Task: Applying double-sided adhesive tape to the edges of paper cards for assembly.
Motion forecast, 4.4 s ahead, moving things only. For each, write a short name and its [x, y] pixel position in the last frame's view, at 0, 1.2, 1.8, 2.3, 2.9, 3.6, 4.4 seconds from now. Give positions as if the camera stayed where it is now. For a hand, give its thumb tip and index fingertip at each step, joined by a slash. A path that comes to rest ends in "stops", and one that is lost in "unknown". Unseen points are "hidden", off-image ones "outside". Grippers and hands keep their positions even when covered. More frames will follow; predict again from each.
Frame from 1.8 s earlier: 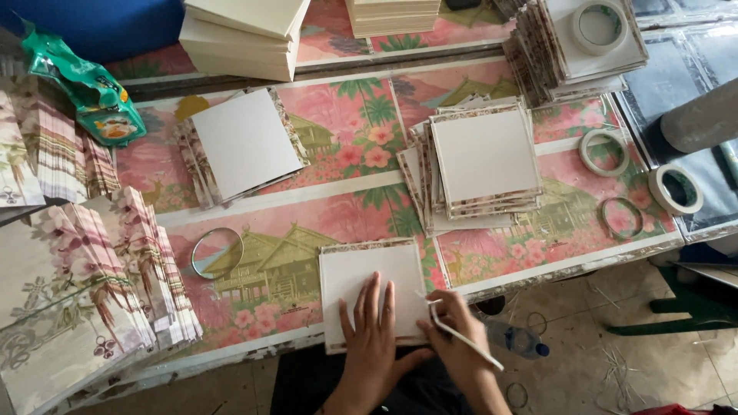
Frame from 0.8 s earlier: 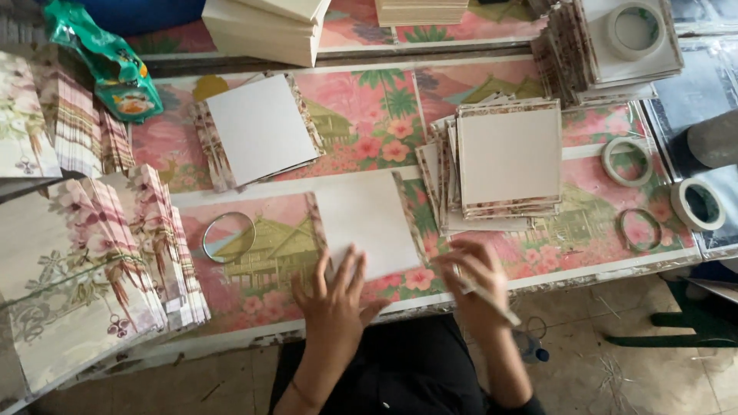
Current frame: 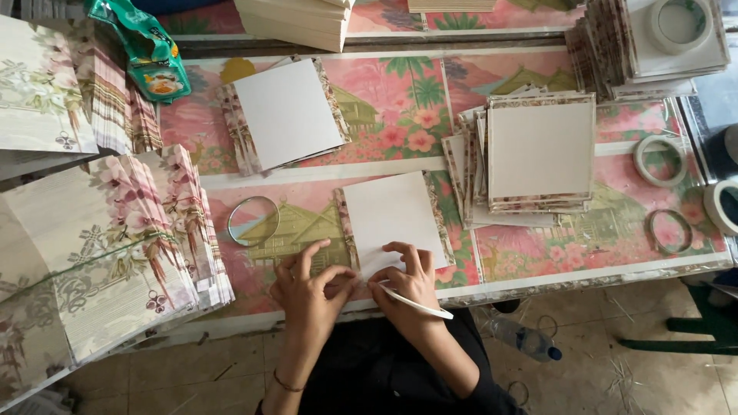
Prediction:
thin white double-sided tape roll: [415, 303] [458, 313] [445, 326] [438, 307] [497, 253] [422, 315] [441, 304]
left hand: [357, 284]/[354, 280] [357, 257]/[342, 238] [381, 289]/[373, 271] [393, 293]/[372, 274] [385, 295]/[373, 282] [368, 272]/[359, 256] [380, 298]/[370, 270]
right hand: [375, 284]/[376, 286] [428, 298]/[427, 292] [400, 298]/[402, 291] [397, 284]/[400, 281] [456, 237]/[461, 235] [387, 292]/[392, 294] [397, 285]/[402, 285]

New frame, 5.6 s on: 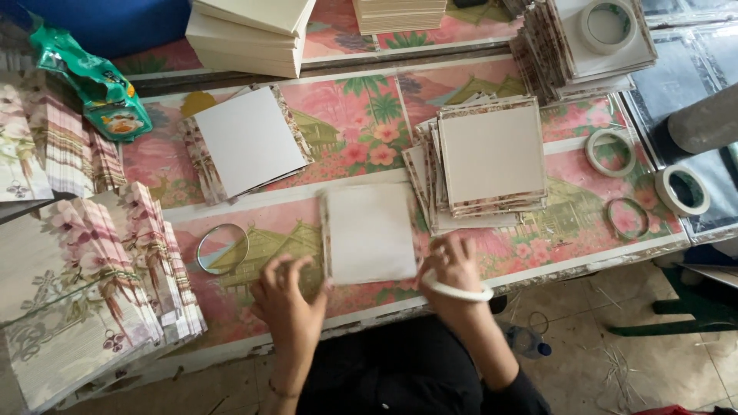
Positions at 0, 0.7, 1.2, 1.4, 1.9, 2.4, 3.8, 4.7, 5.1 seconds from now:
white card with floral border: [369, 233] [360, 236] [360, 237] [363, 236] [365, 235] [341, 234] [402, 298] [418, 185] [418, 185]
white card with floral border: [250, 142] [250, 142] [250, 142] [250, 142] [250, 142] [250, 142] [250, 142] [317, 208] [342, 252]
thin white double-sided tape roll: [457, 288] [428, 324] [423, 303] [453, 273] [469, 244] [438, 277] [485, 334] [530, 248] [423, 320]
left hand: [332, 285]/[314, 265] [359, 304]/[349, 285] [369, 299]/[349, 285] [363, 303]/[350, 287] [362, 304]/[350, 286] [308, 286]/[284, 274] [443, 386]/[429, 306] [369, 276]/[353, 236] [330, 298]/[328, 285]
right hand: [429, 274]/[425, 275] [383, 303]/[382, 297] [377, 290]/[380, 287] [406, 267]/[409, 261] [433, 235]/[436, 235] [399, 270]/[403, 268] [441, 316]/[451, 298] [490, 210]/[493, 204] [375, 298]/[376, 292]

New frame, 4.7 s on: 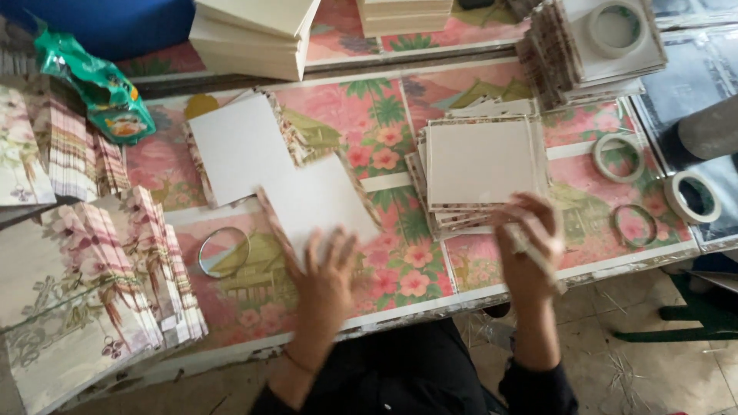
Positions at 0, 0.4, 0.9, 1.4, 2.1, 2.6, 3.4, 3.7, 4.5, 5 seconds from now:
white card with floral border: [484, 163] [484, 163] [484, 163] [484, 163] [498, 158] [512, 112] [555, 115] stops
white card with floral border: [319, 211] [343, 257] [343, 257] [349, 255] [349, 249] [349, 249] [349, 249] [349, 249] [349, 255] [348, 255]
thin white double-sided tape roll: [534, 256] [425, 326] [393, 326] [497, 303] [568, 234] [596, 281] [600, 301] [592, 299] [421, 321] [397, 322]
loose stack of taped floral-edged cards: [480, 172] [480, 172] [480, 172] [480, 172] [493, 166] [506, 137] [527, 137] [532, 138] [519, 140] [519, 140]
left hand: [371, 280]/[355, 239] [331, 302]/[330, 289] [327, 322]/[325, 312] [371, 287]/[339, 244] [486, 238]/[438, 163] [515, 177]/[458, 127] [531, 164]/[492, 113] [520, 152]/[501, 108] [335, 313]/[333, 308] [330, 323]/[333, 309]
right hand: [494, 216]/[497, 210] [376, 303]/[377, 297] [350, 322]/[349, 324] [450, 257]/[466, 241] [535, 191]/[569, 183] [563, 235]/[593, 226] [576, 248]/[566, 246] [558, 247]/[557, 242] [370, 314]/[370, 310] [353, 321]/[352, 321]

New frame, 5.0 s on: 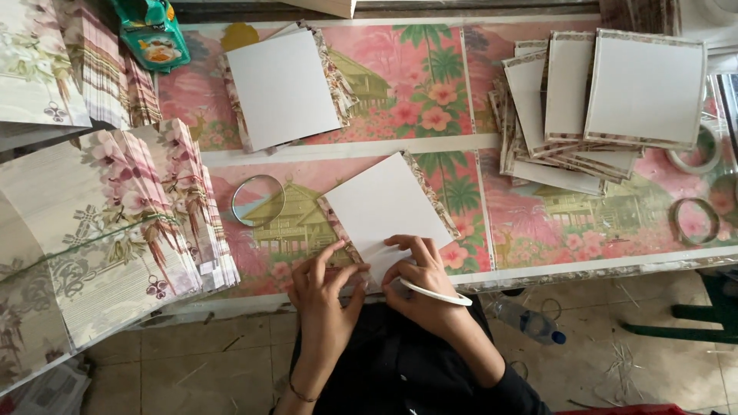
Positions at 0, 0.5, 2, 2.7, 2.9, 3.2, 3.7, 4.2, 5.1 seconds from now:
white card with floral border: [387, 218] [388, 218] [399, 204] [397, 206] [399, 208] [398, 208] [396, 208] [418, 209] [417, 210]
thin white double-sided tape roll: [435, 292] [441, 291] [435, 311] [448, 292] [449, 290] [509, 242] [497, 239] [435, 300] [460, 287]
left hand: [364, 285]/[368, 271] [375, 284]/[366, 271] [380, 263]/[372, 250] [388, 276]/[372, 251] [392, 274]/[372, 252] [392, 275]/[372, 254] [383, 273]/[367, 246] [397, 263]/[389, 252] [402, 280]/[388, 252]
right hand: [388, 286]/[388, 285] [391, 275]/[393, 273] [382, 298]/[386, 260] [402, 267]/[406, 266] [402, 267]/[404, 263] [455, 237]/[463, 231] [464, 227]/[470, 223] [399, 284]/[401, 269] [415, 268]/[421, 266]

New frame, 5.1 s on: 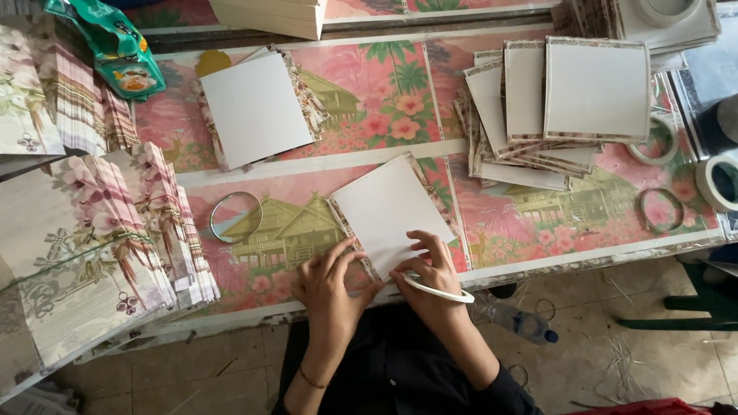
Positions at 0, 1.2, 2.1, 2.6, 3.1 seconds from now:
thin white double-sided tape roll: [437, 288] [450, 288] [441, 288] [474, 258] [499, 231]
left hand: [381, 285]/[365, 258] [347, 243]/[327, 223] [378, 281]/[374, 277] [388, 274]/[376, 277] [387, 277]/[374, 278]
right hand: [393, 272]/[398, 270] [418, 281]/[415, 277] [394, 268]/[398, 266] [420, 254]/[424, 245] [453, 217]/[459, 217]

